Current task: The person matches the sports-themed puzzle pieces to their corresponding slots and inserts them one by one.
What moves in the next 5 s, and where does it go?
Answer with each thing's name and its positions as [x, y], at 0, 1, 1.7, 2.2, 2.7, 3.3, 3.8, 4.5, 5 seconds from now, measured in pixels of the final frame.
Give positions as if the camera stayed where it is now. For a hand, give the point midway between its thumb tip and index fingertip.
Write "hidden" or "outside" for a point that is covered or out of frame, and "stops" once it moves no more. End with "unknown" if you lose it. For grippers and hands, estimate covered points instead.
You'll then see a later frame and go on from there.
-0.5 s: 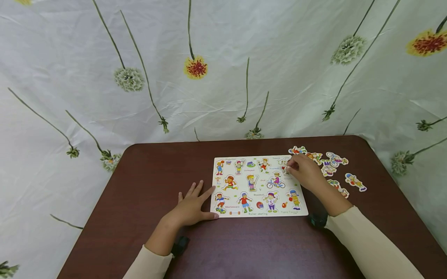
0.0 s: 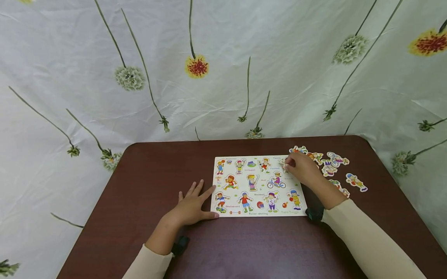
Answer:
right hand: [277, 165] [274, 165] [277, 159] [280, 156] [286, 158] [301, 164] [322, 170] [328, 185] [331, 188]

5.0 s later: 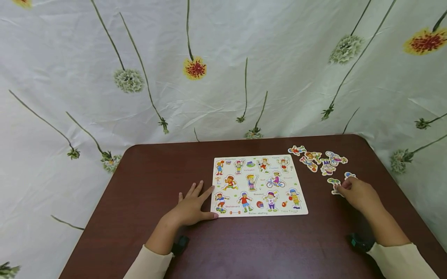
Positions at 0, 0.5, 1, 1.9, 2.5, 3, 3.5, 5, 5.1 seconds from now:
skateboarder puzzle piece: [337, 187] [334, 186] [330, 185] [305, 185] [284, 188] [265, 191] [248, 195] [221, 202] [220, 202]
right hand: [330, 187] [328, 185] [323, 182] [297, 182] [275, 186] [257, 189] [241, 192] [214, 199] [213, 200]

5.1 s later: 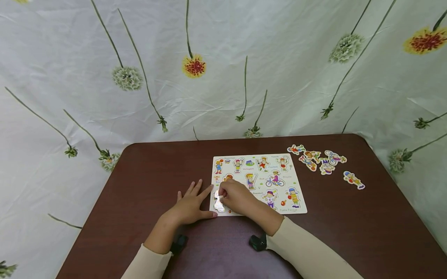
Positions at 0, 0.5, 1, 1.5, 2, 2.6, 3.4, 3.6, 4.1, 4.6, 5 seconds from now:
right hand: [212, 198] [210, 199] [211, 199] [209, 194] [212, 188] [221, 184] [248, 175] [257, 174] [278, 172] [302, 174] [317, 173]

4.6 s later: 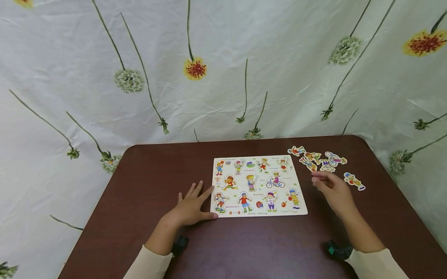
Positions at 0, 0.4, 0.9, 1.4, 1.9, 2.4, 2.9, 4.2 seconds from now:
table tennis player puzzle piece with blue cap: [354, 181] [354, 181] [354, 181] [354, 181] [352, 182] [350, 181] [343, 183] [305, 192]
right hand: [303, 175] [318, 175] [333, 175] [343, 179] [344, 181] [341, 181] [331, 183] [296, 192]

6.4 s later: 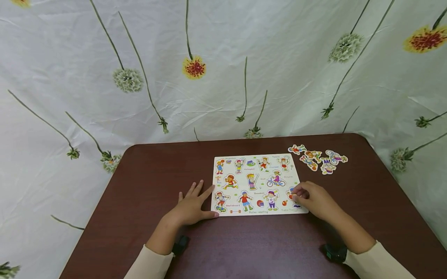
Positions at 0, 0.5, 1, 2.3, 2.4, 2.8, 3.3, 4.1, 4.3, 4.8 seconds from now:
baseball player puzzle piece in purple and white: [328, 166] [328, 166] [328, 166] [328, 166] [328, 166] [327, 167] [328, 171] [321, 171] [317, 174] [305, 180]
right hand: [284, 195] [291, 186] [303, 176] [317, 165] [316, 165] [317, 168] [319, 170] [312, 173] [308, 175] [295, 181]

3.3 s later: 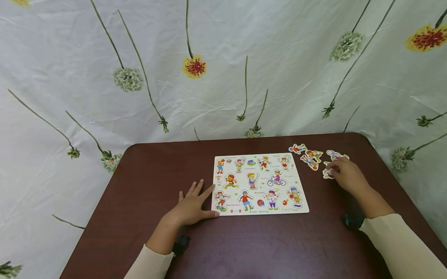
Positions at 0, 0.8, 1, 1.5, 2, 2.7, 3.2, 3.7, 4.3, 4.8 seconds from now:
baseball player puzzle piece in purple and white: [328, 170] [322, 171] [317, 174] [306, 180] [290, 187] [274, 197] stops
right hand: [319, 170] [312, 173] [309, 174] [296, 180] [278, 188] [265, 197] [262, 198] [261, 199] [261, 197] [262, 183]

